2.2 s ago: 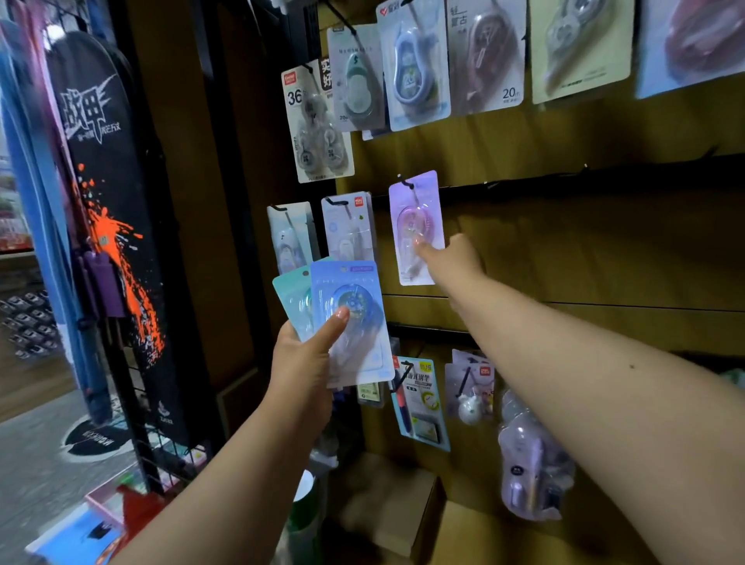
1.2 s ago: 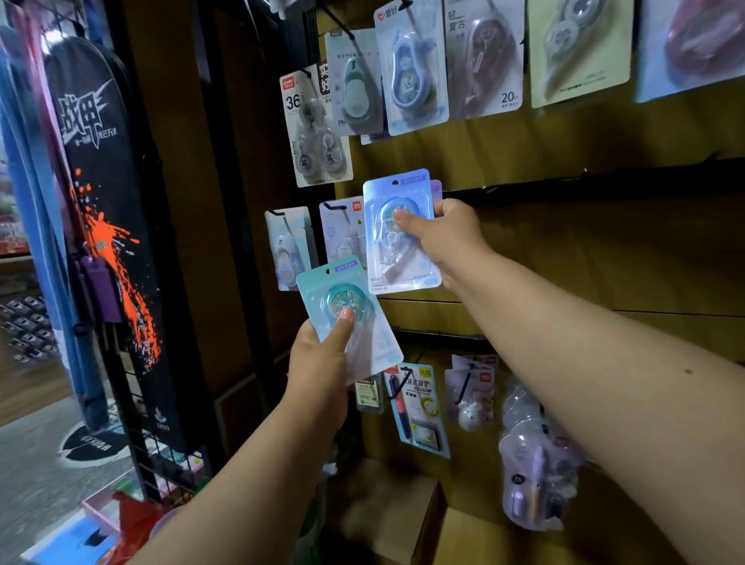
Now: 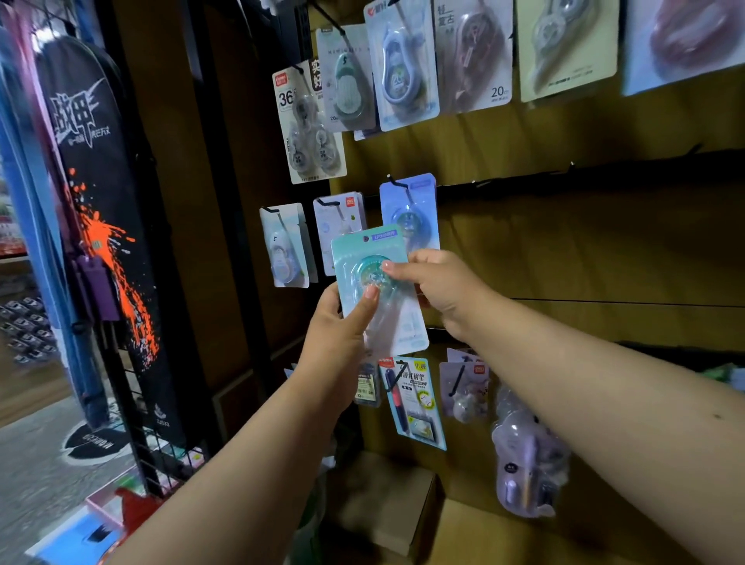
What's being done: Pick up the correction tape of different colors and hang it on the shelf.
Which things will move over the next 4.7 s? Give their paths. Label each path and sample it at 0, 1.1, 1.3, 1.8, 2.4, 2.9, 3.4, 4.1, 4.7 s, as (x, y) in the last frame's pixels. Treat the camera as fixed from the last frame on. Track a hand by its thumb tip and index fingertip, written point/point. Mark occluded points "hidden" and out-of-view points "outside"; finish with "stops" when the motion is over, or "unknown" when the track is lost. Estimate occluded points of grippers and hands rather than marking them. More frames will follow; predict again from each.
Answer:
teal correction tape pack: (380, 291) (397, 230) (404, 229) (407, 230) (408, 245) stops
left hand: (379, 283)/(375, 274) (353, 307)/(358, 320) (355, 310)/(358, 323) (361, 351)/(363, 354) (394, 477)/(390, 476) outside outside outside outside
right hand: (380, 268)/(381, 269) (396, 206)/(406, 215) (400, 209)/(412, 218) (419, 256)/(431, 273) (409, 435)/(428, 451) outside outside outside outside

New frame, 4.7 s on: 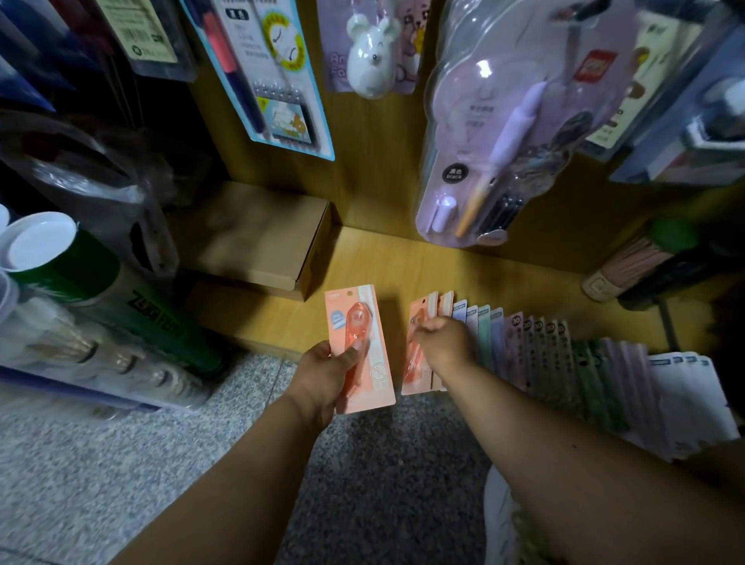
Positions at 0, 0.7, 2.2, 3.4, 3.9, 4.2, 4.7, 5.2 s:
orange correction tape pack: (360, 348) (349, 352) (333, 320) (269, 319) (167, 309) (43, 236) hidden hidden
orange correction tape pack: (419, 344) (412, 330) (361, 357) (294, 337) (222, 319) (181, 274) hidden hidden
orange correction tape pack: (445, 309) (445, 309) (432, 342) (359, 339) (327, 343) (356, 299) hidden hidden
left hand: (361, 344)/(358, 351) (345, 339)/(348, 346) (365, 356)/(360, 350) (336, 342)/(327, 324) (272, 333)/(281, 302) (246, 277)/(269, 241) unknown
right hand: (412, 324)/(415, 330) (426, 326)/(438, 332) (449, 318)/(455, 328) (355, 297)/(353, 307) (311, 314)/(333, 302) (332, 259)/(358, 243) unknown

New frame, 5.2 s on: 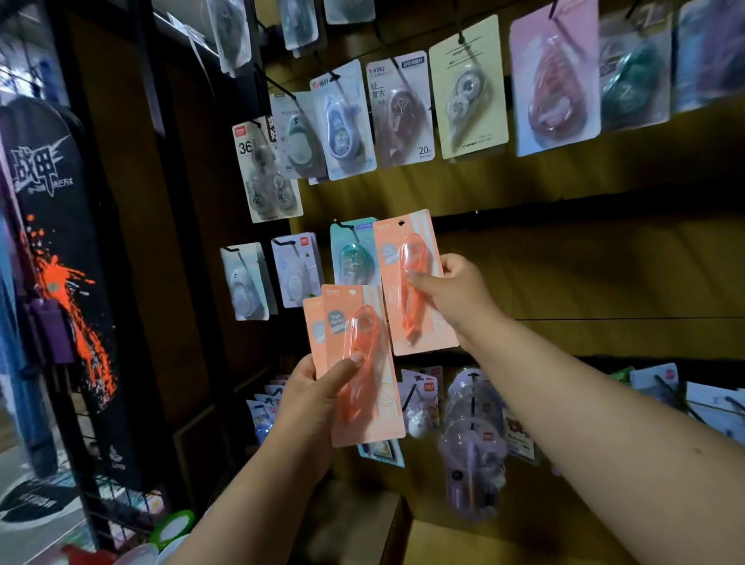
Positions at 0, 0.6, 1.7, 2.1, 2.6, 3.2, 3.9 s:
orange correction tape pack: (315, 338) (309, 343) (352, 324) (373, 354) (359, 364) (362, 359) (404, 310)
orange correction tape pack: (362, 365) (354, 368) (400, 347) (419, 283) (412, 283) (420, 276) (434, 247)
orange correction tape pack: (414, 283) (413, 286) (422, 261) hidden hidden hidden hidden
left hand: (361, 358)/(354, 351) (354, 358)/(347, 355) (401, 342)/(386, 335) (373, 335)/(378, 341) (357, 346)/(360, 348) (363, 339)/(365, 343) (383, 321)/(398, 338)
right hand: (403, 265)/(414, 264) (408, 267)/(420, 268) (397, 328)/(400, 336) (414, 267)/(417, 272) (408, 264)/(412, 270) (425, 279)/(439, 284) (401, 293)/(400, 306)

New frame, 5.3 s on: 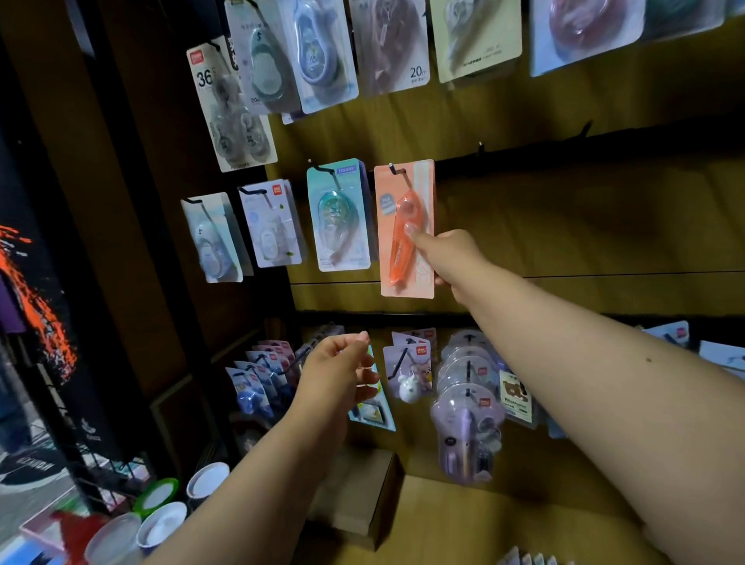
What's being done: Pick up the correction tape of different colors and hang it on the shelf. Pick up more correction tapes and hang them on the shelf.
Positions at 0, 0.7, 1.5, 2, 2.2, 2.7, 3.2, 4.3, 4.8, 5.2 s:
pale lavender Moon correction tape pack: hidden outside outside outside outside outside outside outside (438, 564) outside
left hand: (365, 331)/(369, 343) (382, 412)/(380, 427) (477, 519)/(471, 528) (485, 561)/outside outside outside outside outside outside outside
right hand: (404, 223)/(411, 244) (429, 339)/(437, 356) (510, 501)/(538, 532) (533, 553)/outside outside outside outside outside outside outside

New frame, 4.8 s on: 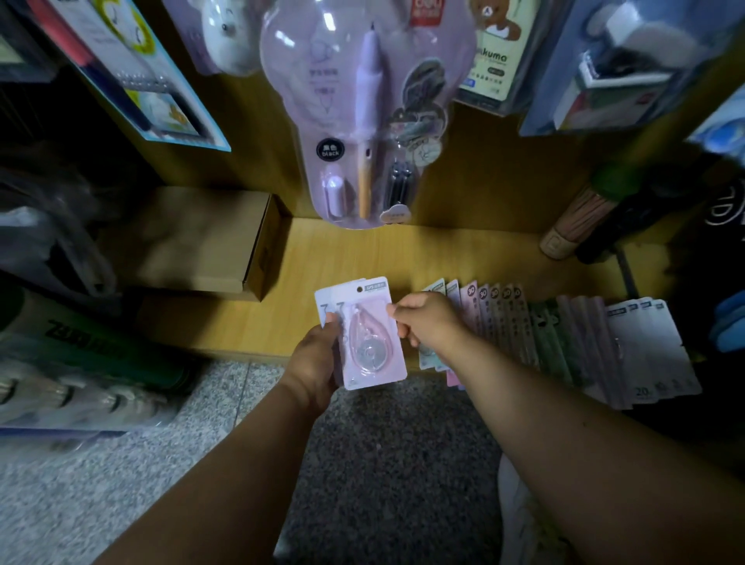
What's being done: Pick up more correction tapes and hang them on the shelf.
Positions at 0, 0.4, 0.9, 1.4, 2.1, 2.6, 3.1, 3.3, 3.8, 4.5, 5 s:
pale lavender Moon correction tape pack: (328, 311) (330, 314) (323, 318) (312, 319) hidden hidden hidden hidden hidden (325, 305) hidden
pink Moon correction tape pack: (369, 332) (368, 339) (360, 344) (345, 341) hidden hidden hidden hidden hidden hidden hidden
mint green Moon correction tape pack: (432, 353) (433, 325) (428, 319) (394, 322) (380, 334) (369, 344) (350, 350) (357, 352) (340, 380) (444, 415) hidden
purple Moon correction tape pack: (457, 349) (457, 349) (457, 349) (457, 349) (449, 326) (445, 326) (415, 310) (432, 313) (425, 403) hidden hidden
left hand: (338, 312)/(359, 321) (365, 330)/(364, 329) (361, 332)/(357, 334) (353, 325)/(354, 326) (388, 329)/(386, 322) (377, 338)/(375, 330) (362, 339)/(357, 334) (370, 345)/(359, 335) (393, 377)/(390, 352) (525, 397)/(497, 277) unknown
right hand: (390, 308)/(394, 323) (443, 294)/(447, 309) (439, 301)/(450, 304) (416, 308)/(421, 317) (433, 292)/(435, 306) (457, 300)/(463, 298) (436, 287)/(434, 291) (456, 285)/(456, 297) (441, 336)/(454, 359) (562, 350)/(533, 268) unknown

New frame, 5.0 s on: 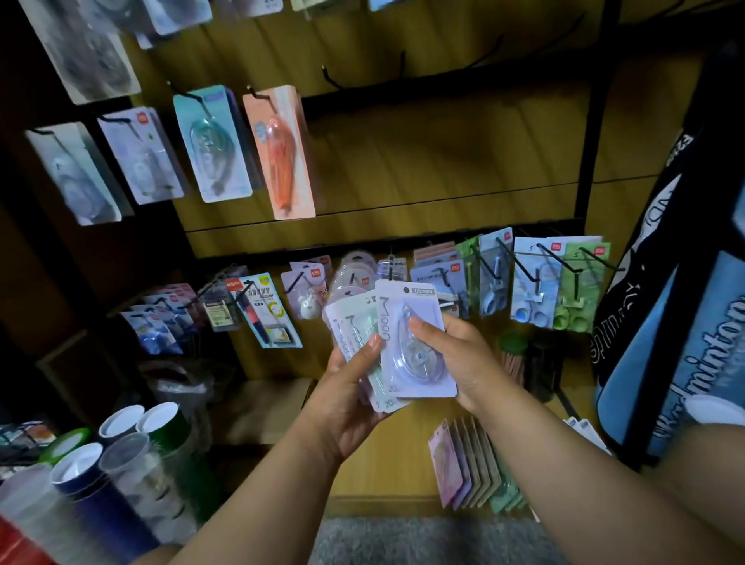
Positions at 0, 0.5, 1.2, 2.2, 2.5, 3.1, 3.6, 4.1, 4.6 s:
pale lavender Moon correction tape pack: (332, 326) (337, 284) hidden (250, 203) (272, 185) hidden hidden hidden (266, 168)
pink Moon correction tape pack: (348, 323) (348, 284) hidden hidden (288, 188) (299, 212) (289, 215) (295, 210) (314, 205)
mint green Moon correction tape pack: (365, 344) (381, 310) (326, 226) (303, 218) (339, 203) (352, 129) (331, 124) (336, 121) (334, 118)
purple Moon correction tape pack: (414, 339) (422, 292) (351, 112) (311, 96) (295, 87) (295, 87) hidden hidden hidden
left hand: (386, 340)/(389, 321) (390, 297)/(387, 286) (326, 230)/(320, 214) (306, 218)/(292, 208) (333, 203)/(319, 192) (302, 202)/(295, 196) (291, 209)/(282, 200) (298, 199)/(288, 193) (320, 191)/(310, 185)
right hand: (406, 322)/(402, 318) (423, 284)/(409, 281) (360, 127)/(362, 125) (335, 138)/(368, 139) (336, 199)/(344, 197) (354, 126)/(361, 130) (326, 115)/(335, 123) (344, 130)/(379, 125) (321, 205)/(331, 207)

